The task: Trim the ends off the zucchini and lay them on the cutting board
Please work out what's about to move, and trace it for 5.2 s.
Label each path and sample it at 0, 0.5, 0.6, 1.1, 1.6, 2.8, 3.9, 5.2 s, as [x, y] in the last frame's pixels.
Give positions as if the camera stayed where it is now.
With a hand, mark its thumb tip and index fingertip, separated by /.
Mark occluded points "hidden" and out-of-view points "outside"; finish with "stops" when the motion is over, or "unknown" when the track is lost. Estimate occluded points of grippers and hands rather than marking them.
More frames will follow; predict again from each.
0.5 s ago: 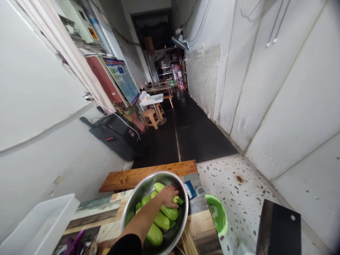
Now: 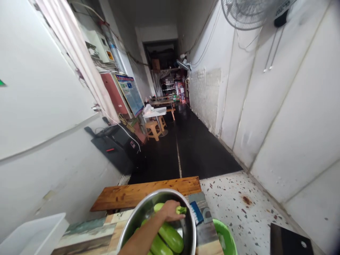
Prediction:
cleaver with wooden handle: hidden [243, 242] [229, 238] outside outside outside outside outside
pale green zucchini: [167, 209] outside outside outside outside outside outside outside
left hand: [183, 216]/[178, 212] outside outside outside outside outside outside outside

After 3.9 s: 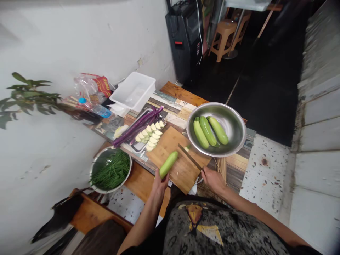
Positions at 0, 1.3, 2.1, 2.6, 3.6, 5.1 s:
cleaver with wooden handle: [191, 158] [186, 163] [195, 164] [195, 167] [203, 173] [272, 227]
pale green zucchini: [168, 164] [165, 167] [163, 140] [165, 138] stops
left hand: [157, 167]/[160, 167] [173, 163]/[169, 155] [171, 139]/[167, 130] [193, 159]/[192, 149] unknown
right hand: [202, 171]/[203, 174] [195, 171]/[194, 172] [210, 180]/[209, 173] [215, 178]/[210, 172] [220, 186]/[213, 180] outside/[272, 253]

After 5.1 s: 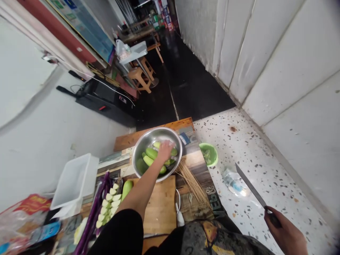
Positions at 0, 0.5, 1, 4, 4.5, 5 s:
cleaver with wooden handle: [251, 186] [228, 182] [172, 192] [159, 204] [165, 197] [177, 191]
light green zucchini: [165, 149] [165, 146] [141, 219] hidden [134, 208] [130, 200]
left hand: [167, 151]/[174, 143] [168, 149]/[173, 145] [152, 213]/[150, 200] unknown
right hand: [265, 214]/[267, 209] [244, 206]/[243, 199] [181, 199]/[177, 194] [172, 203]/[174, 204] [181, 200]/[182, 200] [194, 199]/[191, 198]

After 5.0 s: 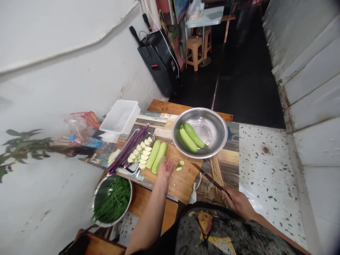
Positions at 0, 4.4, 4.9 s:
cleaver with wooden handle: [206, 176] [193, 171] [192, 170]
right hand: [224, 192]/[218, 189] [203, 179]/[204, 180] [202, 177]/[203, 180]

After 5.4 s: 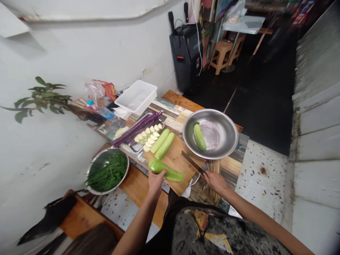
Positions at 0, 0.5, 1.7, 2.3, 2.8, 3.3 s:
cleaver with wooden handle: [192, 162] [190, 164] [190, 165] [201, 177] [214, 188] [212, 194]
darker green zucchini: [165, 170] [174, 167] [173, 167] [174, 149] [171, 154] [171, 154]
left hand: [166, 169]/[159, 163] [173, 177]/[174, 162] [172, 174]/[170, 159] [176, 151]/[175, 141] unknown
right hand: [204, 174]/[205, 178] [201, 177]/[201, 180] [200, 177]/[201, 181] [220, 193]/[216, 183] [230, 203]/[225, 192] [235, 205]/[229, 195]

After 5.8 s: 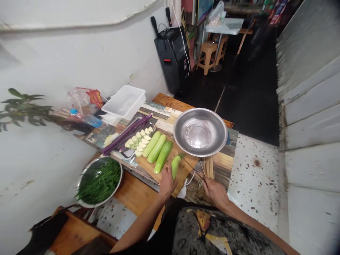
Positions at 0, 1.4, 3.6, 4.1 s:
cleaver with wooden handle: [192, 168] [187, 163] [197, 175] [200, 174]
yellow-green zucchini: [175, 166] [166, 175] [168, 162] [168, 163]
left hand: [175, 178]/[169, 162] [170, 178]/[164, 167] [167, 158]/[170, 157] [190, 167]/[189, 160]
right hand: [203, 181]/[202, 182] [198, 174]/[199, 177] [216, 185]/[212, 177] [219, 183]/[216, 174]

